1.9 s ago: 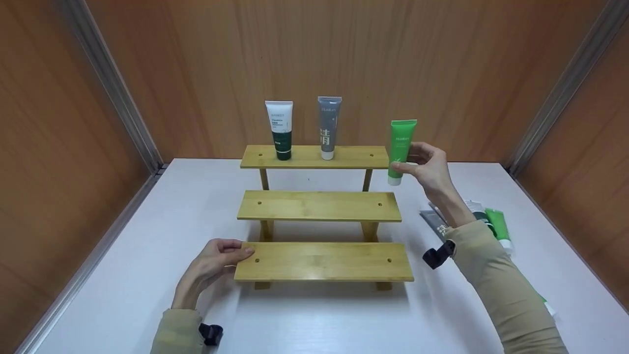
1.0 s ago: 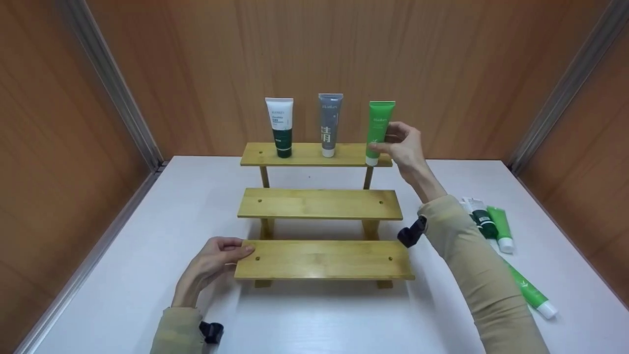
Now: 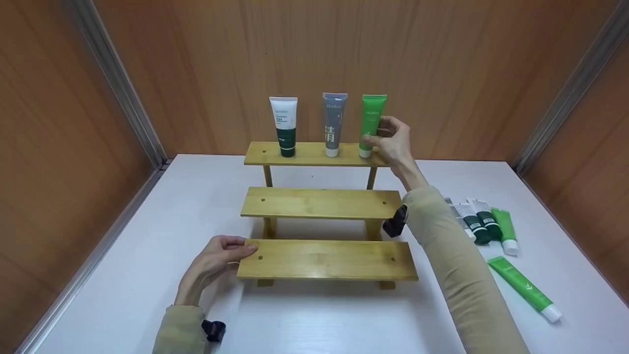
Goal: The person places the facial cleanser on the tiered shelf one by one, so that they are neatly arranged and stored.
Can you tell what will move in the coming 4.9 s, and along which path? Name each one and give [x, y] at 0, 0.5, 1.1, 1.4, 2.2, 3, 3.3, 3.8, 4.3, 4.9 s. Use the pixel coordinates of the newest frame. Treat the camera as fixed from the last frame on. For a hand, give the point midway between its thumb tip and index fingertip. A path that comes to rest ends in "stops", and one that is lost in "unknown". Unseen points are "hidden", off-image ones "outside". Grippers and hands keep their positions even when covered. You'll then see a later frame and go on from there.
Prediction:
gray cleanser tube: [442, 227] [442, 227] [442, 227] [442, 227] [442, 227] [446, 230] [445, 237] [447, 246] stops
right hand: [364, 129] [366, 135] [408, 183] [432, 211] [445, 236] [444, 243] [446, 249] [450, 250] [445, 244] [441, 248]

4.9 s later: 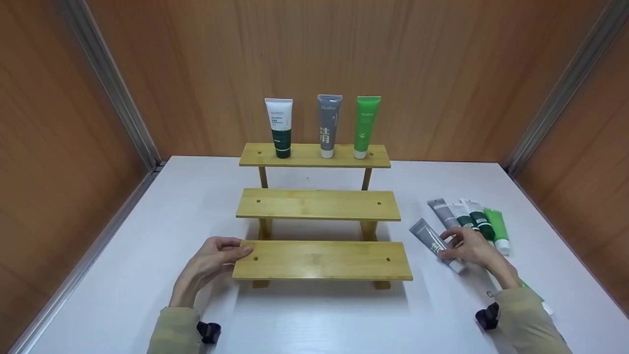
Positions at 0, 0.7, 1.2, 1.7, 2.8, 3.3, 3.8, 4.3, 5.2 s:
gray cleanser tube: [435, 244] [434, 238] [433, 227] [433, 219] [432, 206] [427, 196] [419, 189] [406, 183] [385, 178]
right hand: [435, 248] [436, 241] [435, 234] [434, 223] [429, 211] [421, 202] [413, 196] [400, 190] [377, 186]

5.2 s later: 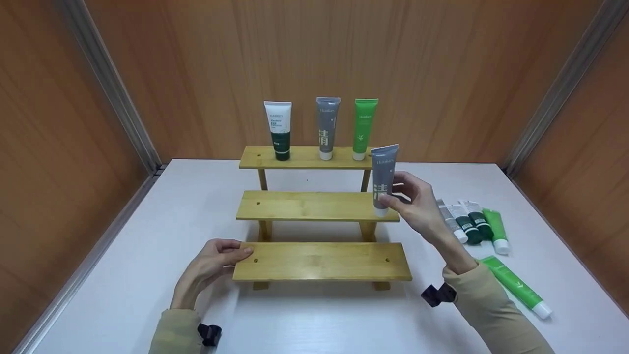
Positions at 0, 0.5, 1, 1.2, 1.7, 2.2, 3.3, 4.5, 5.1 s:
gray cleanser tube: [383, 179] [374, 181] [363, 182] [358, 182] [346, 179] [333, 178] [292, 177] [275, 176] [276, 177]
right hand: [376, 187] [366, 189] [355, 189] [349, 189] [338, 186] [326, 186] [285, 185] [271, 184] [291, 184]

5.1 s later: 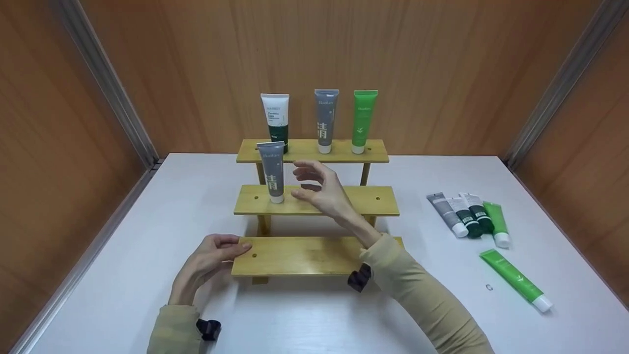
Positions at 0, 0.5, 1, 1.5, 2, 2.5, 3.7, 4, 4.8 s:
gray cleanser tube: [447, 213] [447, 213] [447, 213] [447, 213] [445, 210] [441, 217] [437, 226] [434, 225] [428, 211]
right hand: [289, 178] [352, 190] [425, 191] [440, 211] [440, 217] [442, 221] [440, 226] [436, 225] [426, 214]

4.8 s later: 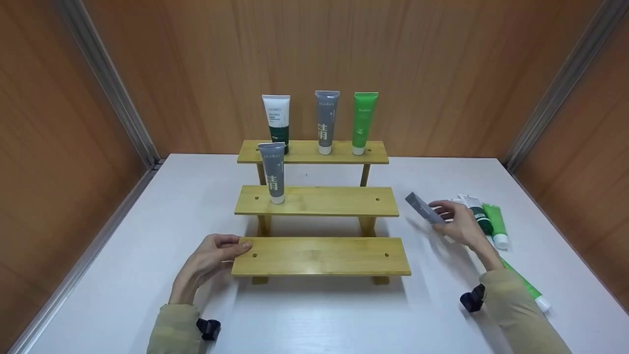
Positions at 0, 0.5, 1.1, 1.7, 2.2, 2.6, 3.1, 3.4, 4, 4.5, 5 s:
gray cleanser tube: [428, 212] [424, 198] [423, 188] [414, 179] [396, 172] [375, 168] [353, 166] [345, 164] [325, 170] stops
right hand: [425, 215] [423, 201] [421, 187] [410, 180] [391, 172] [372, 167] [348, 165] [338, 164] [319, 171] stops

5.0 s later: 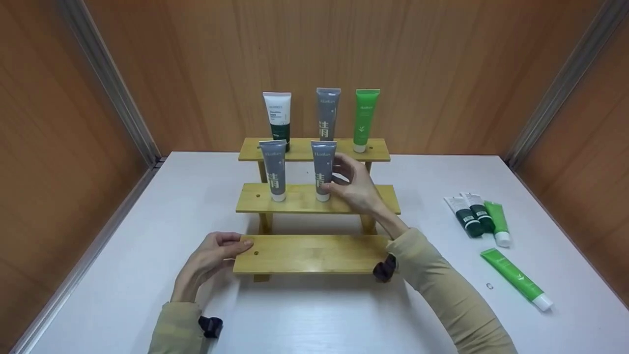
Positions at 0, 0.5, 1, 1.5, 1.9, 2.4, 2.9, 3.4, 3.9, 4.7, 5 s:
white and dark green tube: [465, 215] [465, 215] [465, 215] [465, 215] [465, 215] [465, 215] [466, 216] [466, 223] [465, 225] [460, 234] [456, 236]
right hand: [319, 170] [343, 185] [382, 207] [432, 220] [456, 227] [463, 227] [461, 230] [465, 231] [463, 229] [460, 229] [456, 230]

